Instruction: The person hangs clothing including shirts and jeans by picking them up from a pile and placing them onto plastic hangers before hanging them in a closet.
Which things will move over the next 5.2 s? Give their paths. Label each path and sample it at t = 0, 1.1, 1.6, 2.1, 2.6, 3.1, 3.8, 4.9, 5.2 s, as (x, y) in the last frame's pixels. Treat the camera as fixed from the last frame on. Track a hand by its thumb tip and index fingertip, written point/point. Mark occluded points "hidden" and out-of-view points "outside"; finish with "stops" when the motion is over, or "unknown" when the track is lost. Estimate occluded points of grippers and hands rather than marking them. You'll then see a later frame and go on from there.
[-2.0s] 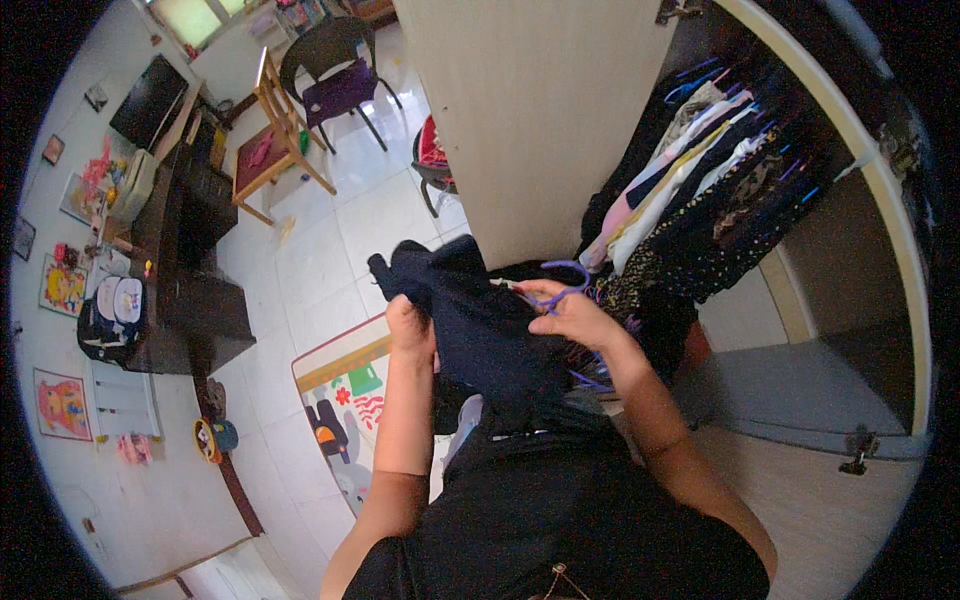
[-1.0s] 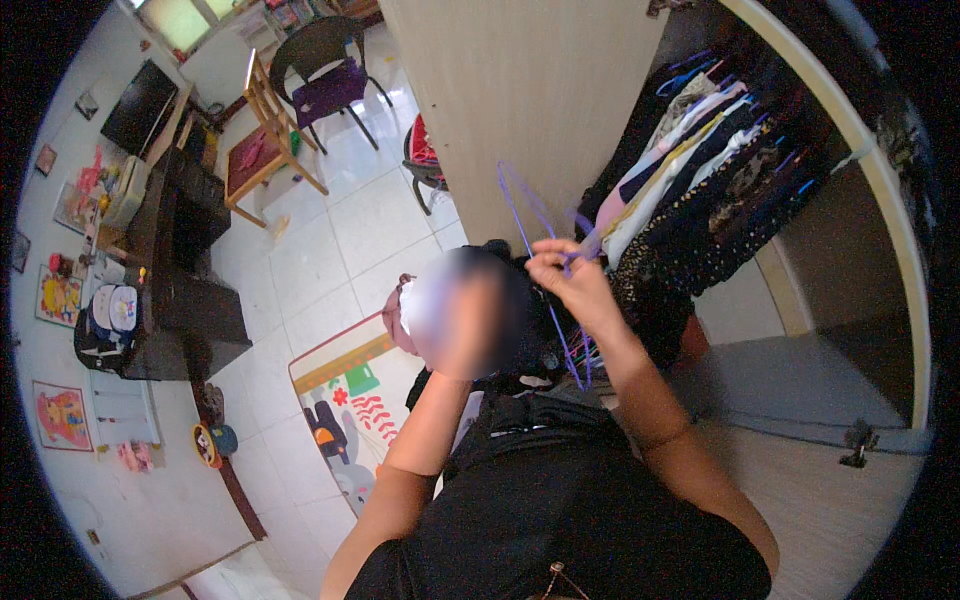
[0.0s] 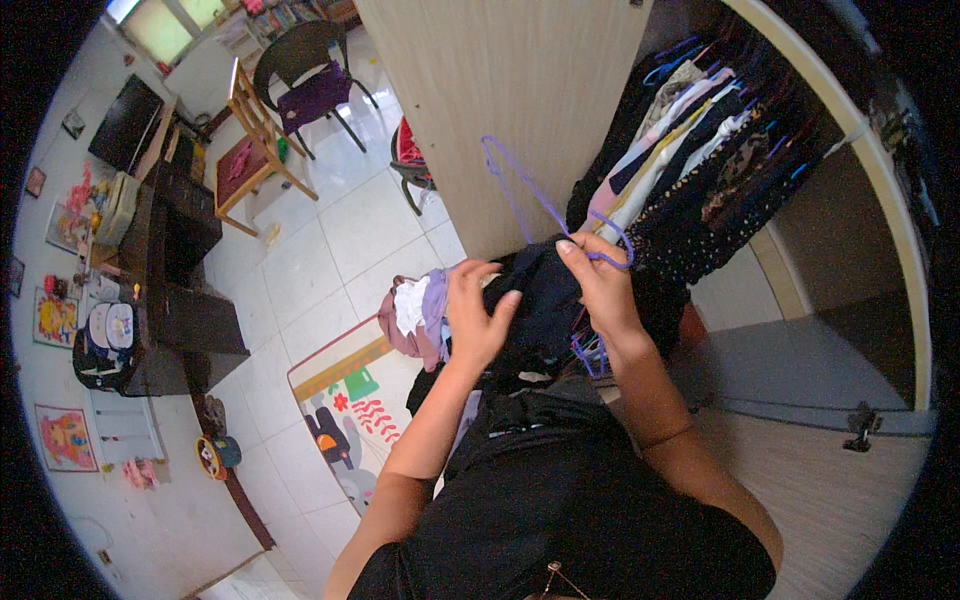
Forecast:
navy blue top: (537, 300) (479, 306) (485, 230) (561, 210) (579, 241) (572, 290) (610, 323) (694, 382) (742, 345)
purple plastic hanger: (562, 240) (578, 304) (568, 283) (612, 256) (612, 250) (644, 277) (661, 321) (822, 365) (839, 343)
left hand: (514, 293)/(491, 265) (446, 251)/(439, 237) (456, 274)/(451, 240) (515, 327)/(507, 300) (545, 365)/(540, 314) (524, 251)/(504, 197) (529, 228)/(521, 219) (582, 380)/(570, 373) (725, 303)/(721, 305)
right hand: (564, 241)/(558, 252) (612, 309)/(602, 305) (584, 267)/(568, 263) (648, 229)/(630, 217) (611, 216)/(603, 205) (659, 276)/(651, 268) (685, 346)/(704, 309) (804, 363)/(803, 355) (819, 346)/(816, 339)

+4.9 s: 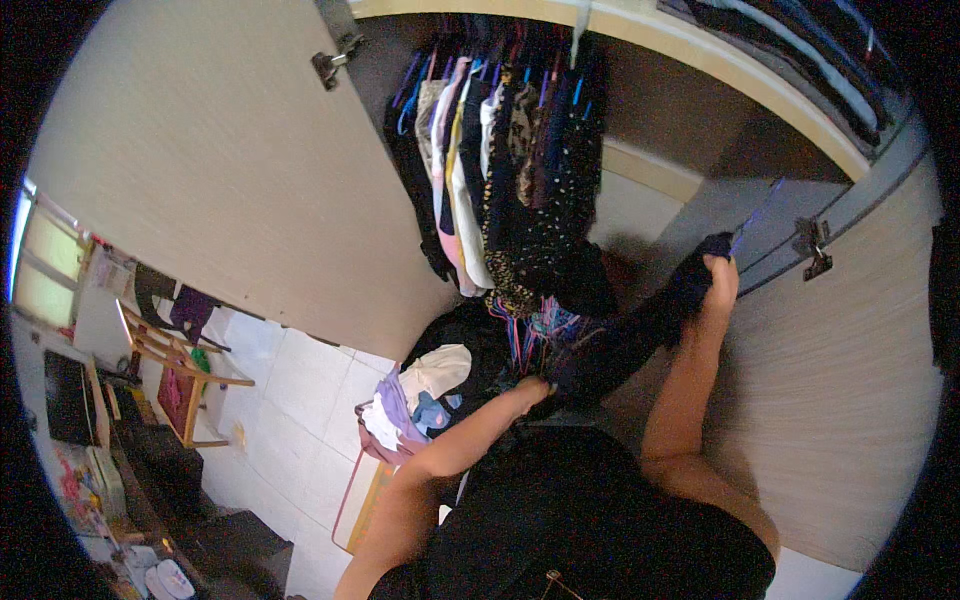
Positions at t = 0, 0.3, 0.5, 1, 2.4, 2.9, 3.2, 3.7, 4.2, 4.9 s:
navy blue top: (638, 333) (660, 268) (663, 223) (637, 200) (585, 176) (563, 199) stops
purple plastic hanger: (732, 240) (738, 206) (738, 181) (652, 140) hidden hidden hidden hidden hidden hidden
black garment: (468, 333) (468, 333) (468, 333) (468, 333) (468, 333) (468, 333) (468, 333) (468, 333) (492, 362) (462, 383)
left hand: (552, 393)/(541, 393) (619, 250)/(621, 251) (627, 209)/(602, 206) (591, 253)/(584, 253) (562, 285)/(560, 279) (510, 365)/(511, 364) (494, 402)/(495, 403) (471, 391)/(468, 392) (470, 391)/(453, 384) (434, 393)/(444, 393)
right hand: (712, 253)/(708, 246) (718, 225)/(713, 221) (712, 197)/(714, 190) (640, 172)/(651, 155) (573, 77)/(576, 77) (599, 327)/(604, 325) (585, 374)/(588, 378) (574, 362)/(577, 364) (582, 362)/(584, 364) (592, 374)/(591, 375)

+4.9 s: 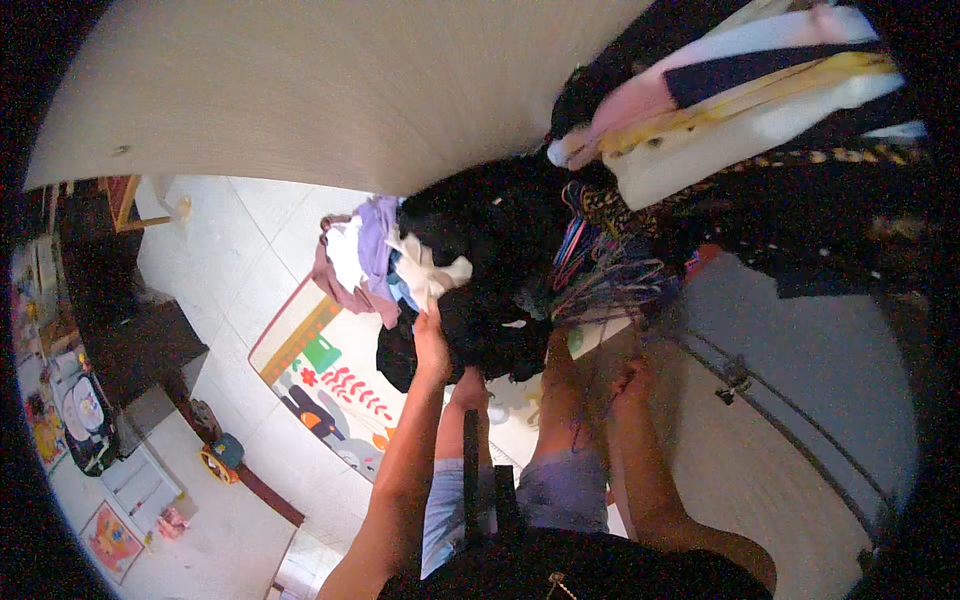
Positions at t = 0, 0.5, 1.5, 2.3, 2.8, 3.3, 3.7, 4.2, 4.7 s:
purple plastic hanger: (607, 397) (576, 355) (583, 406) (406, 446) (532, 305) (576, 377) outside (590, 443) (610, 471)
black garment: (477, 292) hidden hidden hidden outside stops
left hand: (431, 301)/(446, 299) (298, 463)/(333, 401) outside outside/(218, 593) unknown
right hand: (633, 358)/(629, 353) (583, 384)/(586, 368) (570, 364)/(581, 345) (511, 500)/(515, 480) (526, 403)/(559, 379) (614, 437)/(623, 430) (686, 584)/(705, 583) (672, 476)/(687, 459) (621, 520)/(649, 481)

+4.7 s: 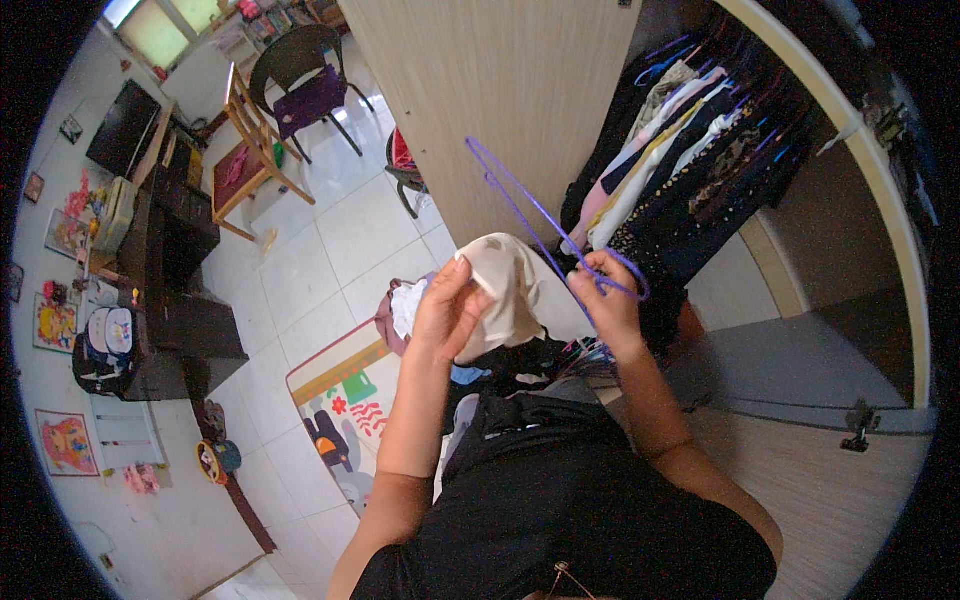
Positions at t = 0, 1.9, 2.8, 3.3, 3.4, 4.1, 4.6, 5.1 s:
cream white top: (507, 292) (568, 306) (474, 305) (469, 293) (473, 296) (533, 212) (580, 178) (581, 166)
purple plastic hanger: (558, 247) (635, 210) (640, 264) (535, 317) (534, 319) (584, 280) (618, 273) (599, 259)
left hand: (460, 256)/(489, 250) (487, 286)/(482, 284) (439, 251)/(438, 249) (444, 245)/(420, 239) (449, 246)/(429, 239) (531, 244)/(529, 241) (510, 278)/(512, 261) (507, 279)/(506, 264)
right hand: (569, 282)/(579, 275) (648, 255)/(651, 245) (673, 280)/(659, 287) (560, 335)/(551, 327) (553, 336)/(545, 323) (585, 288)/(581, 268) (651, 239)/(638, 219) (612, 241)/(606, 215)

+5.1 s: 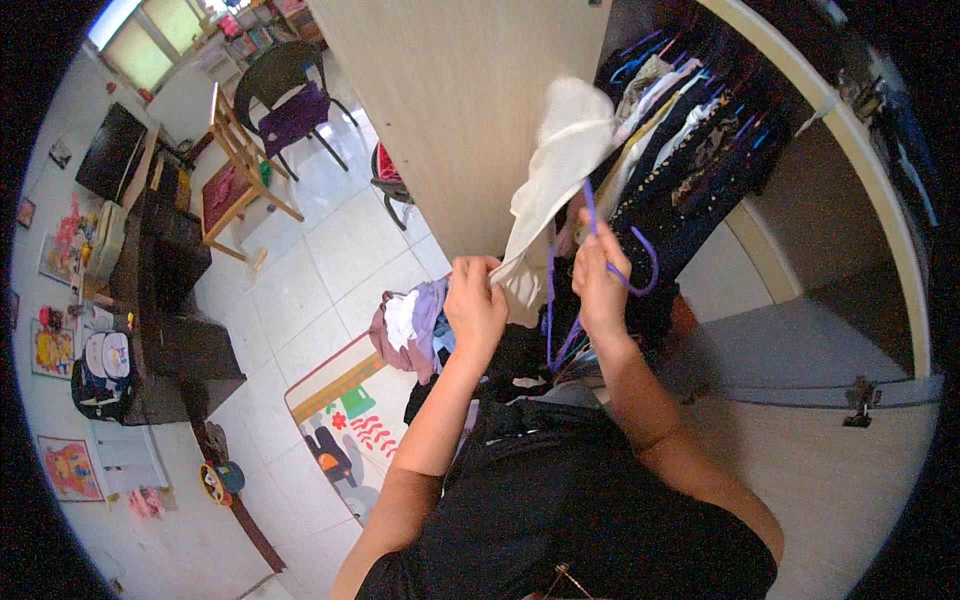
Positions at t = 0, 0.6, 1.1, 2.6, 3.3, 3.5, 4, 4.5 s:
cream white top: (558, 165) (491, 206) (483, 291) (629, 157) (622, 242) (630, 279) (590, 291) (595, 311)
purple plastic hanger: (582, 255) (561, 268) (553, 289) (636, 254) (667, 222) (684, 274) (661, 311) (648, 305)
left hand: (493, 282)/(491, 267) (487, 211)/(482, 202) (472, 196)/(471, 193) (571, 280)/(576, 259) (578, 332)/(578, 320) (537, 278)/(526, 256) (490, 218)/(483, 216) (561, 269)/(559, 250)
right hand: (594, 236)/(586, 212) (569, 271)/(562, 250) (572, 292)/(555, 278) (684, 207)/(672, 177) (660, 208)/(668, 194) (671, 253)/(671, 231) (656, 290)/(649, 286) (643, 295)/(630, 292)

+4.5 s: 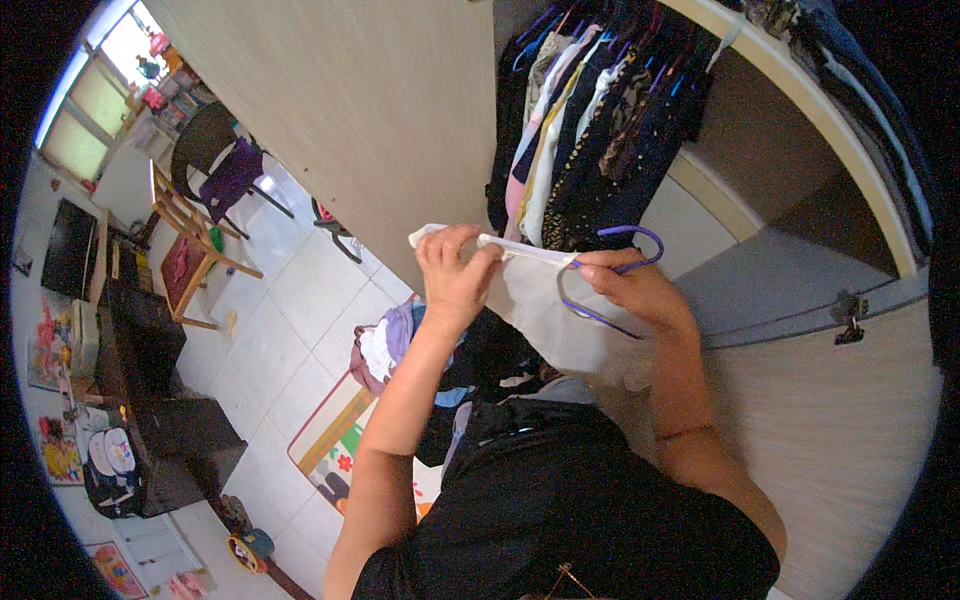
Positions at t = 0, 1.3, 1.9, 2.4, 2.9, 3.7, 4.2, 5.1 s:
cream white top: (547, 300) (652, 342) (695, 164) (668, 172) stops
purple plastic hanger: (597, 282) (752, 253) (705, 99) hidden hidden hidden hidden hidden
black garment: (492, 348) (492, 348) (492, 348) (492, 348) (492, 348) (487, 285) (485, 278) (418, 317)
pink plastic hanger: hidden hidden hidden hidden hidden (560, 337) (557, 323) (450, 293)
left hand: (503, 268)/(496, 250) (611, 338)/(618, 321) (573, 302)/(576, 288) (483, 342)/(481, 338) (468, 334)/(449, 331) (446, 337)/(450, 338) (482, 319)/(463, 315) (468, 374)/(459, 340)
right hand: (589, 273)/(576, 273) (775, 241)/(759, 231) (722, 58)/(719, 63) (699, 199)/(700, 193) (585, 344)/(586, 343) (560, 333)/(559, 331) (558, 316)/(552, 315) (451, 325)/(443, 309)

